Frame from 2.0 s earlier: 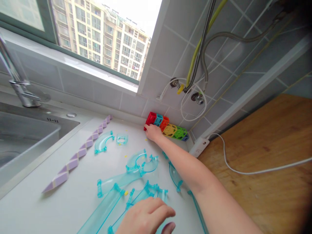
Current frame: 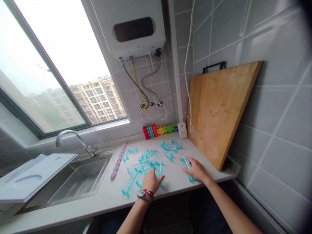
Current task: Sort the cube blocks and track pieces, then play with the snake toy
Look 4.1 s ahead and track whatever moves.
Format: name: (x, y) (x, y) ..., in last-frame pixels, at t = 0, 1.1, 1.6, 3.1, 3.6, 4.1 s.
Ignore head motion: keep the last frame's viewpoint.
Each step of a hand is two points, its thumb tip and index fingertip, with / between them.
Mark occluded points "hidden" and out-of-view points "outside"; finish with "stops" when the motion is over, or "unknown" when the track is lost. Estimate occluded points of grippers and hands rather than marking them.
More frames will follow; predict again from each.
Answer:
straight teal track piece: (188, 169) (173, 165) (167, 169) (165, 171) (163, 171) (192, 152)
straight teal track piece: (159, 173) (157, 169) (160, 171) (161, 171) (160, 172) (190, 152)
left hand: (163, 177)/(156, 171) (155, 159)/(160, 162) (159, 161)/(163, 163) (160, 162)/(163, 167) (158, 163)/(163, 168) (154, 167)/(164, 168)
right hand: (184, 168)/(185, 158) (173, 162)/(171, 158) (168, 166)/(167, 161) (166, 168)/(166, 164) (164, 172)/(166, 165) (190, 152)/(191, 149)

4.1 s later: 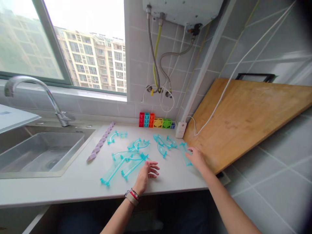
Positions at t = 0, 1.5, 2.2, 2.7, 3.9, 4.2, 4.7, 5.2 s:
straight teal track piece: (113, 171) (113, 171) (123, 171) (124, 175) (139, 166) (137, 164) (133, 166) (139, 168)
straight teal track piece: (133, 166) (133, 166) (134, 174) (136, 178) (150, 166) (153, 164) (156, 172) (150, 171)
left hand: (148, 161)/(158, 164) (131, 175)/(128, 169) (128, 185)/(125, 179) (128, 187)/(127, 181) (144, 178)/(141, 171) (141, 170)/(136, 164) (132, 164)/(132, 157) (139, 168)/(140, 163)
right hand: (186, 154)/(186, 151) (164, 152)/(162, 153) (150, 165)/(146, 165) (157, 157)/(154, 157) (152, 165)/(149, 161) (155, 162)/(155, 160) (161, 160)/(155, 161) (152, 161)/(148, 156)

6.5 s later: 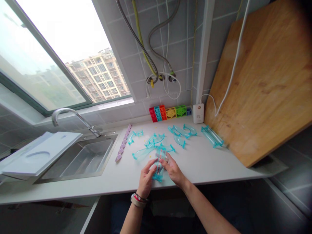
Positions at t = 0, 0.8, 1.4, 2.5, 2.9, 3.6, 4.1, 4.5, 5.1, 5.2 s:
straight teal track piece: (157, 166) (158, 166) (160, 165) (160, 165) (160, 166) (158, 162) (157, 160) (177, 151) (204, 138) (203, 138)
straight teal track piece: (161, 167) (162, 166) (163, 165) (163, 164) (162, 166) (161, 162) (160, 160) (180, 150) (207, 136) (206, 136)
bunch of curved teal track pieces: (183, 131) (183, 131) (183, 131) (183, 131) (183, 131) (176, 129) (169, 132) stops
left hand: (156, 166)/(157, 160) (157, 167)/(158, 160) (158, 166)/(159, 160) (164, 175)/(160, 159) (164, 176)/(160, 160) (162, 175)/(160, 161) (161, 173)/(158, 160) (182, 167)/(176, 149) (197, 175)/(200, 172) (200, 178)/(203, 175)
right hand: (162, 159)/(159, 152) (164, 158)/(161, 151) (167, 156)/(164, 150) (164, 158)/(163, 151) (165, 157)/(163, 153) (178, 131)/(180, 128) (168, 137)/(168, 136) (183, 151)/(184, 149) (201, 136)/(203, 133) (202, 136)/(204, 134)

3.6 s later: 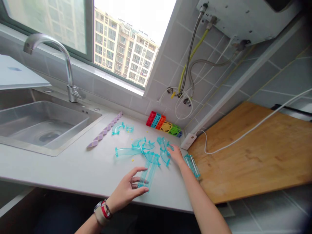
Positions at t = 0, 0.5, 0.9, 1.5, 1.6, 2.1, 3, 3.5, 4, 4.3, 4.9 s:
straight teal track piece: (146, 172) (146, 170) (172, 169) (185, 164) stops
straight teal track piece: (151, 174) (150, 171) (177, 170) (190, 164) (189, 164) (189, 164) (190, 167) stops
long wavy teal track piece: (128, 153) (128, 153) (128, 153) (128, 153) (128, 153) (128, 153) (128, 153) (128, 153) (132, 151) stops
left hand: (147, 189)/(146, 171) (148, 187)/(145, 169) (177, 190)/(172, 167) (182, 202)/(185, 199) (184, 206)/(187, 203) (181, 203)/(184, 202) (174, 195)/(177, 193) (144, 164)/(144, 161) (133, 157)/(137, 146) (132, 154)/(135, 147) (132, 154)/(135, 147)
right hand: (168, 148)/(169, 145) (162, 149)/(161, 148) (178, 172)/(177, 170) (185, 162)/(186, 160) (185, 163)/(186, 161) (186, 165)/(187, 165) (166, 153)/(165, 154) (151, 147)/(149, 147) (144, 154)/(141, 152) stops

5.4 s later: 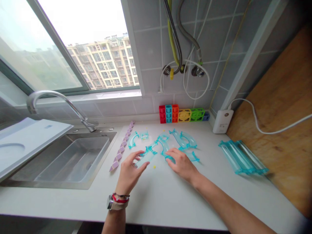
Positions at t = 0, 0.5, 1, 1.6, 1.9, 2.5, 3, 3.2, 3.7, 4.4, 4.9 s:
long wavy teal track piece: (140, 160) (138, 160) (138, 163) (140, 161) (142, 160) (139, 166) stops
curved teal track piece: (133, 139) (133, 139) (133, 139) (133, 139) (133, 139) (132, 139) (131, 138) (130, 138) (167, 135) (172, 140) (172, 138)
curved teal track piece: (162, 148) (163, 148) (162, 159) (163, 156) (169, 151) (177, 148) (176, 150) (180, 149) (192, 140) (184, 145) (182, 145)
small curved teal track piece: (149, 150) (144, 149) (146, 150) (142, 148) stops
left hand: (148, 162)/(145, 153) (145, 161)/(137, 155) (146, 160)/(140, 157) (144, 160)/(141, 157) (146, 159)/(144, 156) (137, 135)/(134, 132) (137, 133)/(135, 130) (135, 132)/(132, 132) (172, 139)/(163, 129) (179, 146)/(170, 141) (175, 144)/(166, 136)
right hand: (168, 159)/(164, 155) (169, 158)/(165, 154) (174, 153)/(171, 153) (168, 159)/(164, 151) (171, 153)/(168, 144) (172, 150)/(171, 148) (167, 154)/(172, 152) (168, 151)/(175, 150) (199, 131)/(198, 138) (185, 138)/(190, 146) (182, 141)/(182, 141)

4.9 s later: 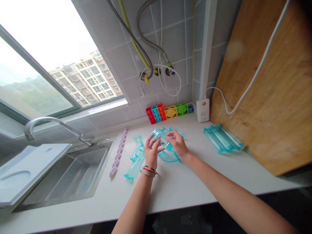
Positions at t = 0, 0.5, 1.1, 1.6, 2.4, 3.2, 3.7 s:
curved teal track piece: (157, 136) (156, 136) (159, 137) (160, 141) (175, 128) (200, 138) (195, 145)
curved teal track piece: (165, 140) (163, 141) (164, 140) (165, 143) (177, 129) (203, 137) (198, 145)
left hand: (160, 140)/(154, 135) (158, 139)/(152, 134) (160, 140)/(155, 135) (160, 139)/(159, 137) (163, 143)/(165, 142) (160, 142)/(163, 142) (156, 141)/(159, 142)
right hand: (166, 136)/(168, 137) (164, 139)/(165, 142) (165, 137)/(165, 138) (167, 133)/(162, 133) (175, 126)/(178, 119) (200, 137)/(196, 128) (166, 147)/(165, 144)

